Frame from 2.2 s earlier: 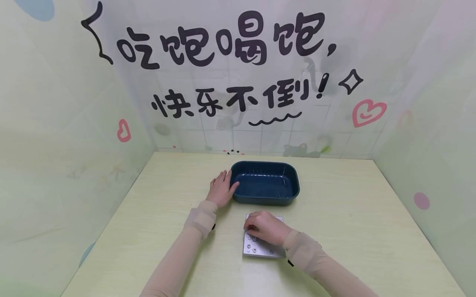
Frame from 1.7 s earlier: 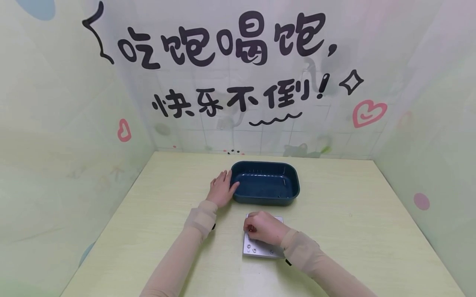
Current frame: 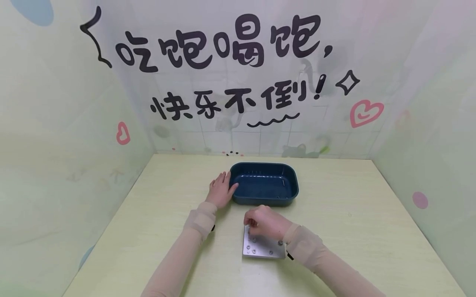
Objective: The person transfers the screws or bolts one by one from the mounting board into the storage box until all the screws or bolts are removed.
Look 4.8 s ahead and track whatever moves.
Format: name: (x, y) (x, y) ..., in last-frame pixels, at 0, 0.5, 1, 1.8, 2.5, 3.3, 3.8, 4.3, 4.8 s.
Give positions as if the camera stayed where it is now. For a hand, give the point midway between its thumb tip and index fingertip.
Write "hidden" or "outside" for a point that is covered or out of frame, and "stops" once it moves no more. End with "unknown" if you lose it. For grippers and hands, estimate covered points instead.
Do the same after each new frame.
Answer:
small silver screw: (248, 225) (266, 195) (281, 186) (279, 188) (278, 190) (281, 193) stops
right hand: (241, 227) (259, 193) (274, 182) (272, 187) (272, 188) (263, 201) (253, 225) (251, 233) (251, 233)

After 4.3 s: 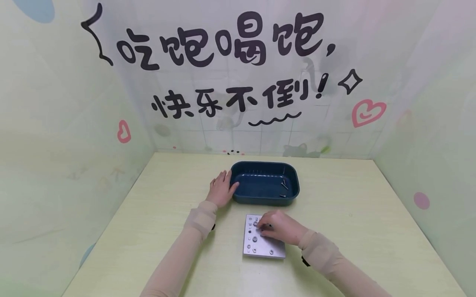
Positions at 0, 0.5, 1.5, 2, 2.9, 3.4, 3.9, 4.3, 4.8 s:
large silver bolt: (262, 230) (261, 230) (261, 228) (267, 208) (281, 188) (277, 191) stops
right hand: (251, 232) (252, 232) (252, 226) (260, 206) (273, 185) (271, 190) (271, 189) (271, 188) (267, 195)

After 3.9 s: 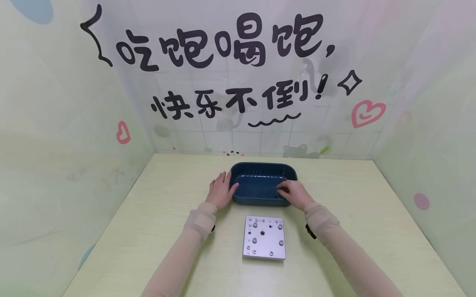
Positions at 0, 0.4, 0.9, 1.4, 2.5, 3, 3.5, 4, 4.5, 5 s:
small silver screw: (248, 248) (248, 248) (248, 248) (248, 248) (246, 246) (245, 248) (246, 248) (245, 248) (245, 247) (254, 220)
right hand: (271, 190) (271, 189) (267, 196) (254, 213) (238, 250) (237, 253) (238, 251) (239, 248) (238, 248) (247, 219)

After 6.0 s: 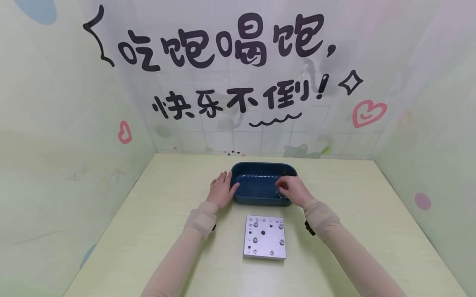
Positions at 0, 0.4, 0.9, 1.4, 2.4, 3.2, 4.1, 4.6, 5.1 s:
right hand: (270, 187) (272, 190) (273, 191) (272, 189) (263, 205) (251, 246) (246, 255) stops

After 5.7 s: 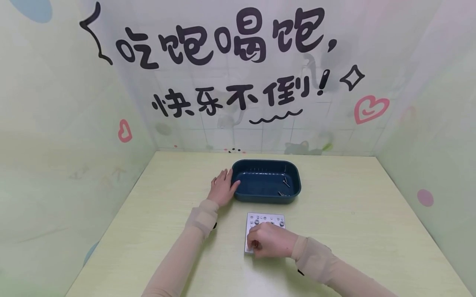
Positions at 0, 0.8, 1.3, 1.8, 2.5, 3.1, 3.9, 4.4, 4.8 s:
small silver screw: (253, 248) (266, 198) (274, 186) (276, 185) (275, 185) hidden hidden hidden hidden
right hand: (247, 249) (259, 197) (268, 184) (269, 184) (268, 185) (271, 186) (265, 201) (267, 209) (268, 224)

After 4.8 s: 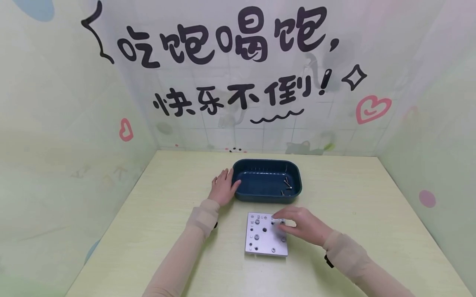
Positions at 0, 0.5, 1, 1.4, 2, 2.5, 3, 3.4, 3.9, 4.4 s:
small silver screw: (273, 250) (273, 250) (272, 249) (271, 250) (270, 250) (269, 251) (269, 250) (268, 249) (270, 249) (274, 229)
right hand: (268, 223) (265, 241) (264, 252) (263, 253) (264, 254) (262, 253) (263, 252) (262, 251) (265, 250) (268, 229)

